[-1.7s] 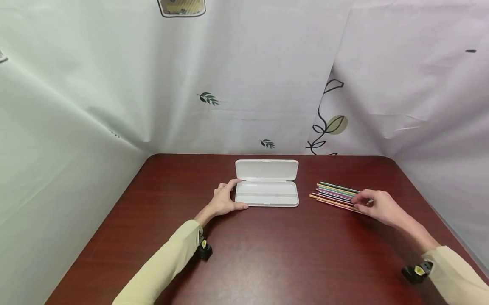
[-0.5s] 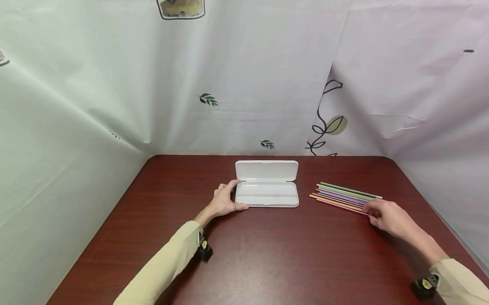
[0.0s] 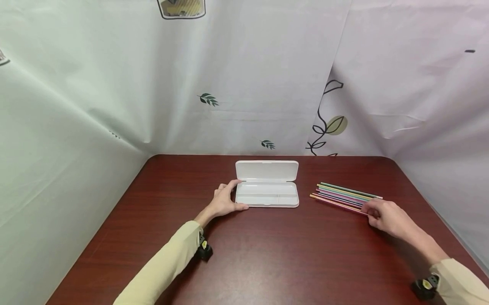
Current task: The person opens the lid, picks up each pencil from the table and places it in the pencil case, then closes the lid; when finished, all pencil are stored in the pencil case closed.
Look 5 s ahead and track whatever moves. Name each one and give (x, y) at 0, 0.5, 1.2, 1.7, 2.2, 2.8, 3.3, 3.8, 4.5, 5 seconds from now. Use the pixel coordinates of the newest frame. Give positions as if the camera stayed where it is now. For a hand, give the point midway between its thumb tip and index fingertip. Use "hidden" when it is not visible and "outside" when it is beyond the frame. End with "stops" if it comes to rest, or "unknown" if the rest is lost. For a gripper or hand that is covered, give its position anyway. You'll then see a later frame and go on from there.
red pencil: (346, 207) (328, 199) (296, 192) (276, 190) (266, 191) (265, 194) (269, 195) stops
right hand: (367, 218) (347, 208) (316, 197) (296, 193) (284, 193) (278, 194) (300, 190) (344, 205) (367, 215) (364, 217)

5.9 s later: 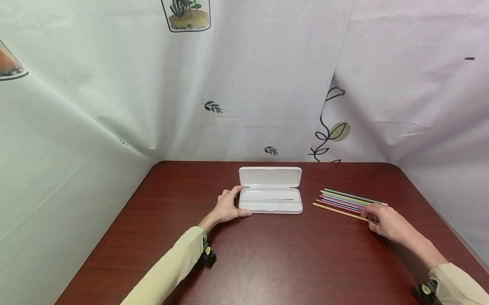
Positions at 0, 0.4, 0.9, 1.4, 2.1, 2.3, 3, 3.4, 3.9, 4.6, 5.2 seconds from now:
yellow pencil: (345, 213) (341, 210) (331, 205) (308, 200) (285, 196) (280, 197) (271, 199) (270, 199) (268, 194) (270, 199) (270, 199)
right hand: (367, 223) (364, 220) (350, 212) (328, 204) (305, 199) (301, 198) (290, 199) (288, 200) (288, 200) (345, 207) (368, 220)

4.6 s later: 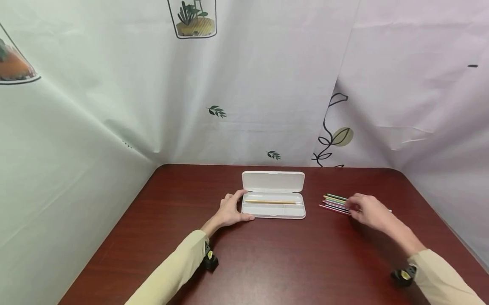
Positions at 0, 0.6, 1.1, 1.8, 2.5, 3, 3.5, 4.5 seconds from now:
pink pencil: (336, 210) (336, 210) (336, 210) (351, 215) (340, 210) (317, 204) (296, 201) (272, 201)
right hand: (348, 212) (372, 226) (372, 226) (372, 227) (362, 219) (340, 211) (320, 206) (292, 204)

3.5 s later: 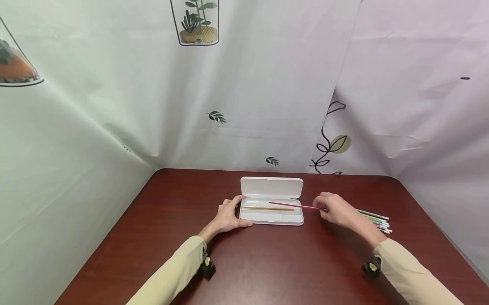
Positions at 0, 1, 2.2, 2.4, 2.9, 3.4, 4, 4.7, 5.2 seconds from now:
pink pencil: (295, 206) (270, 206) stops
dark blue pencil: (351, 217) (351, 217) (351, 217) (351, 217) (351, 217) (351, 217) (354, 223) (341, 216) (315, 209)
right hand: (318, 211) (290, 209) (330, 213) (349, 221) (370, 231) (372, 232) (372, 233) (360, 226) (333, 216)

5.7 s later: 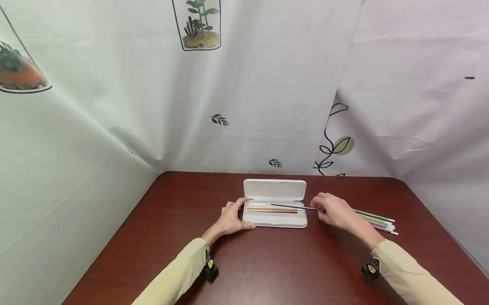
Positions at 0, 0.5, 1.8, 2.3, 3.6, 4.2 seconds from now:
dark blue pencil: (296, 207) (282, 208) (270, 210) stops
right hand: (316, 212) (303, 211) (286, 209) (310, 210) (381, 234) (381, 234)

